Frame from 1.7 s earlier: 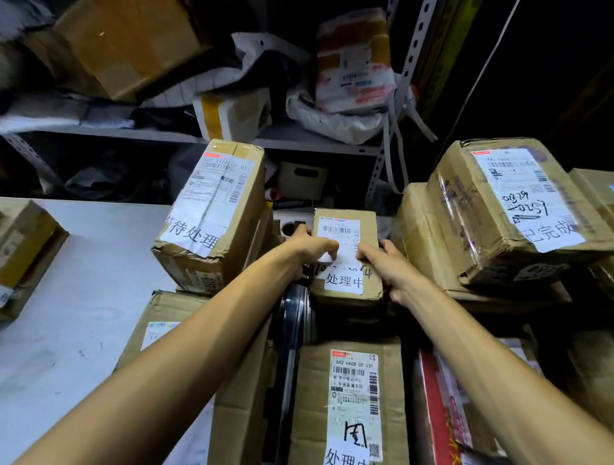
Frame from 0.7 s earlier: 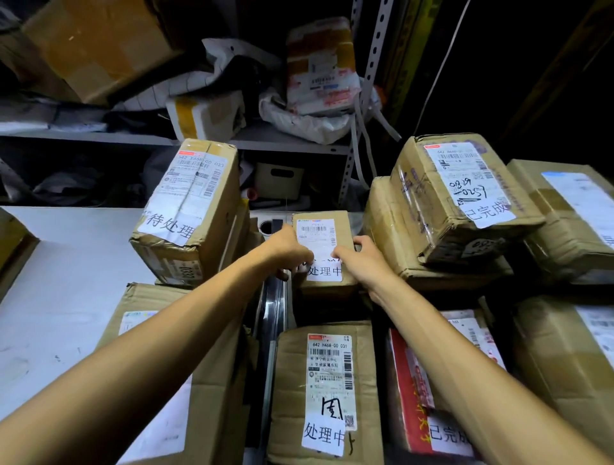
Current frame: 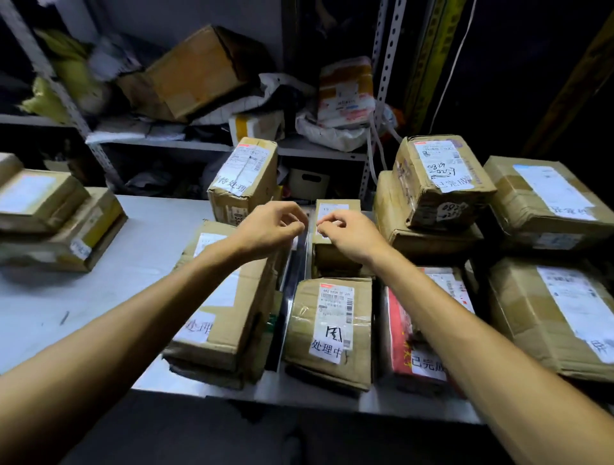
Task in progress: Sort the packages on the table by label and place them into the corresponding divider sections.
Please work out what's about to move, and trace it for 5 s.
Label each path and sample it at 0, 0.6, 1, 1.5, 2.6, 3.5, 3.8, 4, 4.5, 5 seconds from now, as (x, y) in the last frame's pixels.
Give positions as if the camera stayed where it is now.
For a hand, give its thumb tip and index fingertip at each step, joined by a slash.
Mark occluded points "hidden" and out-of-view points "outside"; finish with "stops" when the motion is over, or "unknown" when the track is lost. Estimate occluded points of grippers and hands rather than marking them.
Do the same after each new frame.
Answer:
ribbed cardboard box labeled 已完成: (8, 169) (8, 169) (8, 169) (8, 169) outside (9, 202) (32, 246) (60, 265) (225, 284) (429, 321)
left hand: (301, 226)/(307, 227) (114, 261)/(126, 258) outside outside outside outside outside outside/(9, 217) (169, 273)/(207, 227) (402, 316)/(424, 273)
right hand: (321, 223)/(315, 231) (138, 244)/(135, 250) outside outside outside outside outside/(19, 238) outside/(35, 265) (203, 301)/(236, 286) (444, 337)/(481, 327)

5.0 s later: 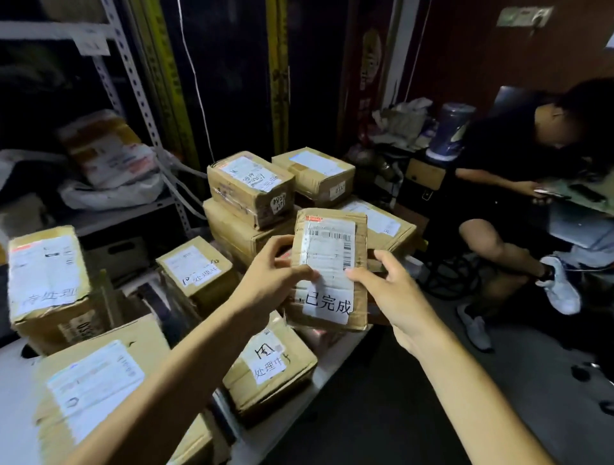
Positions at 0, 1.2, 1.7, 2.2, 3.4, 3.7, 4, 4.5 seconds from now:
ribbed cardboard box labeled 已完成: (328, 269) (314, 246) (315, 249) (304, 241) stops
left hand: (317, 275)/(307, 242) (314, 246)/(289, 240) (317, 245)/(286, 241) (312, 249)/(305, 241) unknown
right hand: (345, 267)/(353, 250) (324, 229)/(320, 226) (326, 231)/(320, 227) (344, 225)/(337, 221) unknown

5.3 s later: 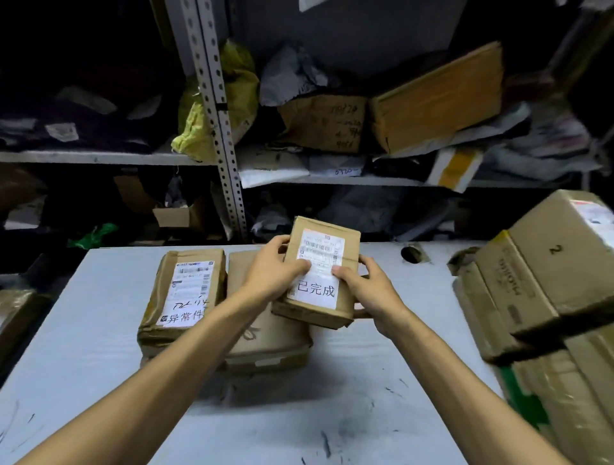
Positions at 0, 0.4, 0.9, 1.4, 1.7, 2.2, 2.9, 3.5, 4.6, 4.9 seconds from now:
smooth cardboard box labeled 已完成: (319, 272) (509, 317) outside outside outside outside outside outside stops
left hand: (306, 260)/(298, 236) (515, 318)/(487, 266) outside outside outside outside outside outside outside outside
right hand: (336, 267)/(346, 256) (554, 322)/(564, 300) outside outside outside outside outside outside outside outside

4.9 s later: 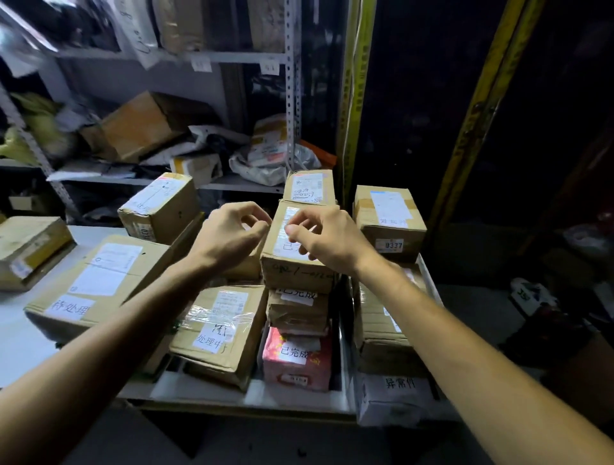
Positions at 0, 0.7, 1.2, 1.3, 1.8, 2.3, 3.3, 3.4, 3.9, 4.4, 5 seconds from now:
crumpled yellow-taped box labeled 异常件: hidden outside outside outside outside outside outside outside (15, 250) (131, 253) (259, 186)
left hand: (265, 224)/(271, 226) outside outside outside outside outside outside outside outside/(22, 219) (104, 234)/(136, 217) (243, 168)/(251, 159)
right hand: (287, 227)/(289, 233) outside outside outside outside outside outside outside outside/(12, 248) (94, 247)/(158, 248) (266, 180)/(280, 171)

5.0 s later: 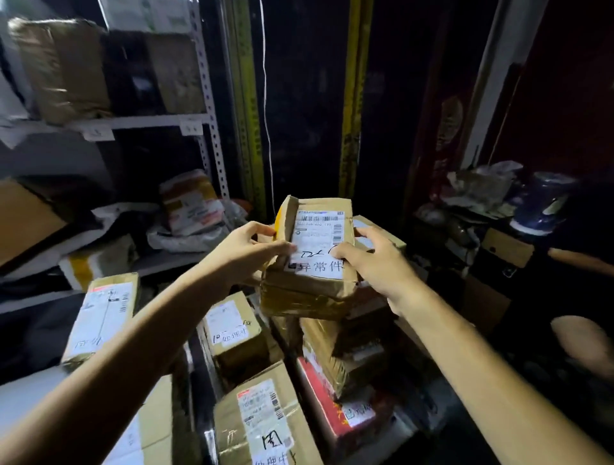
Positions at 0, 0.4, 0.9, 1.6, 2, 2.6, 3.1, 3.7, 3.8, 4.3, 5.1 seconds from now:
crumpled yellow-taped box labeled 异常件: (311, 256) (298, 216) (301, 227) (302, 221) stops
left hand: (296, 243)/(282, 231) (290, 207)/(275, 208) (300, 213)/(287, 227) (314, 231)/(321, 230) (154, 404)/(151, 398) outside outside outside outside outside outside
right hand: (335, 248)/(341, 235) (313, 206)/(313, 194) (315, 215)/(313, 209) (333, 232)/(324, 240) (154, 391)/(152, 414) outside outside outside outside outside outside

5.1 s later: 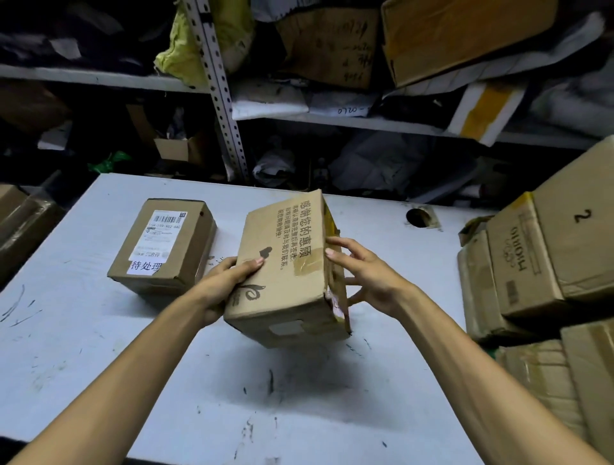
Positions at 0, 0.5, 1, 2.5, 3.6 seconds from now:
large printed box with yellow tape stripe labeled 待处理: (288, 268) (305, 288) (350, 305) outside outside
left hand: (270, 262)/(260, 264) (281, 262)/(280, 267) (329, 285)/(321, 255) unknown
right hand: (325, 250)/(325, 239) (339, 274)/(339, 255) (399, 300)/(404, 257) unknown

